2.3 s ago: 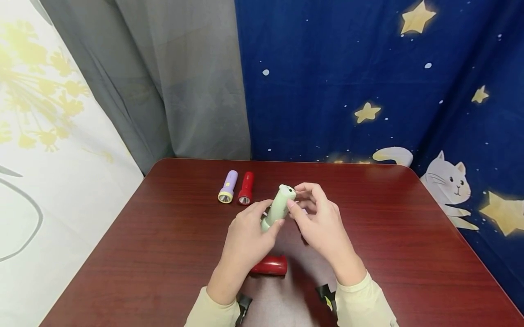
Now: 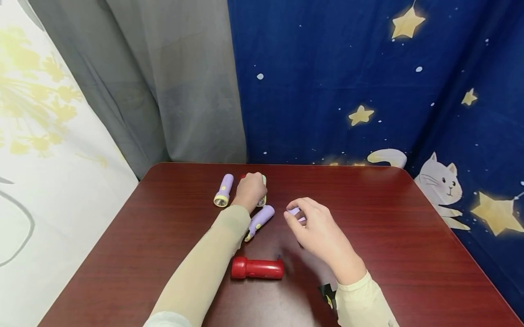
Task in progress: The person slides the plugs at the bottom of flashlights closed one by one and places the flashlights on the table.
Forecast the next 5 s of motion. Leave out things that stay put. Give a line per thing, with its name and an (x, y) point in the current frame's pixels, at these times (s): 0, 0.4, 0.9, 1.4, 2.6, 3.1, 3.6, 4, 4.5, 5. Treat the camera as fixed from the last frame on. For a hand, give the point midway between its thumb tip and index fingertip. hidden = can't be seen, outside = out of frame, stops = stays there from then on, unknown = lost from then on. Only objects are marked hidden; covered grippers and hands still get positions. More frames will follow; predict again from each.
purple flashlight with yellow rim: (258, 223) (258, 223) (258, 223) (258, 223) (258, 223) (258, 223) (258, 223) (258, 223) (260, 224) (266, 212)
left hand: (257, 190) (260, 193) (269, 223) (263, 214) (261, 211) (263, 208) (265, 211) (263, 215) (255, 229) (258, 218)
right hand: (282, 214) (281, 218) (281, 219) (278, 221) (276, 225) (277, 225) (278, 225) (278, 226) (276, 225) (279, 221)

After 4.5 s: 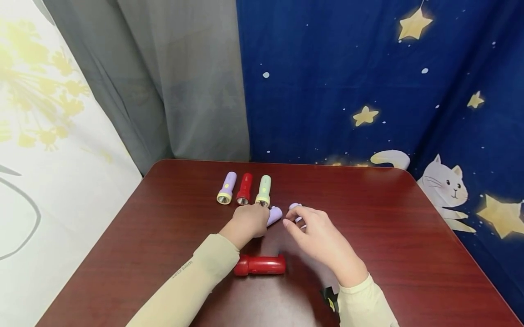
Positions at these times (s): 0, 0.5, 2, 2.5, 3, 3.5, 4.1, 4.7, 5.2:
purple flashlight with yellow rim: (265, 222) (272, 210) (287, 210) stops
left hand: (258, 227) (262, 217) (277, 215) stops
right hand: (280, 224) (284, 220) (292, 201) (295, 200) (294, 204) stops

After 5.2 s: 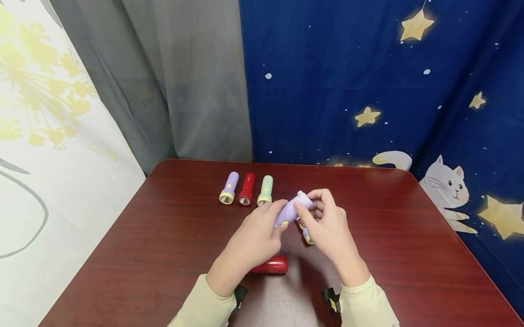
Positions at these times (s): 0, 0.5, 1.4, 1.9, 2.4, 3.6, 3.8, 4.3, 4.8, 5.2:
purple flashlight with yellow rim: (290, 212) (288, 210) (285, 211) (278, 186) (281, 180) (288, 194) stops
purple flashlight with yellow rim: (305, 226) (305, 226) (305, 226) (305, 226) (305, 226) (306, 222) (306, 223) (311, 223) (314, 223) (319, 212)
left hand: (282, 216) (281, 213) (280, 214) (273, 182) (277, 173) (285, 191) (284, 192) (284, 193) (284, 192) (289, 185)
right hand: (297, 204) (291, 200) (286, 202) (270, 244) (268, 259) (305, 233) (305, 233) (309, 229) (312, 223) (317, 213)

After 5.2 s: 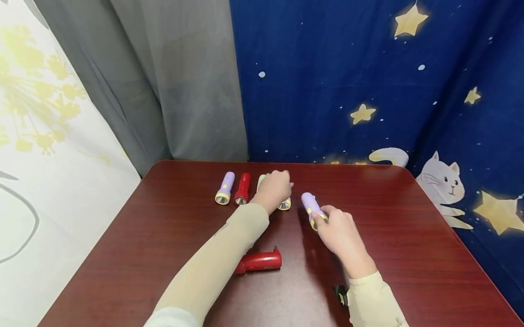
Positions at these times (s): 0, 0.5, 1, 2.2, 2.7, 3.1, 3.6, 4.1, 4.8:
purple flashlight with yellow rim: (314, 211) (294, 198) (269, 217) (278, 220) (279, 221) (279, 221) (279, 223) (281, 217) (280, 208)
left hand: (285, 184) (286, 181) (265, 198) (275, 217) (276, 218) (275, 219) (275, 219) (276, 212) (277, 200)
right hand: (313, 212) (300, 205) (272, 222) (276, 214) (277, 216) (276, 217) (276, 217) (277, 210) (277, 198)

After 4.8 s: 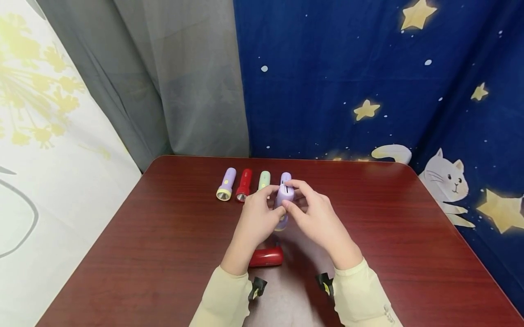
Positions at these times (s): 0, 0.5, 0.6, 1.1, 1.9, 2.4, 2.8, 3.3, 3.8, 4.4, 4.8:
purple flashlight with yellow rim: (283, 206) (284, 206) (283, 206) (281, 210) (282, 208) (282, 209) (282, 209) (281, 209) (281, 211) (282, 217) (280, 212)
right hand: (280, 195) (280, 194) (280, 194) (277, 199) (277, 203) (278, 205) (279, 208) (279, 209) (279, 209) (280, 206) (284, 202)

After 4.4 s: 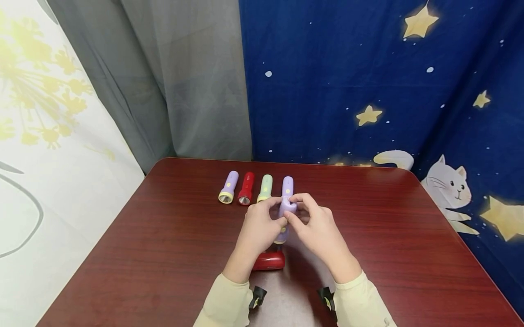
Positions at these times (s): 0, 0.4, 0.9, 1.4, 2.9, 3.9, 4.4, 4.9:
purple flashlight with yellow rim: (284, 220) (282, 215) (285, 216) (286, 217) (318, 192) (310, 195) stops
left hand: (281, 209) (280, 202) (282, 200) (283, 201) (278, 204) (275, 206) (276, 208) (279, 237)
right hand: (282, 209) (286, 205) (282, 213) (282, 215) (317, 188) (305, 194) stops

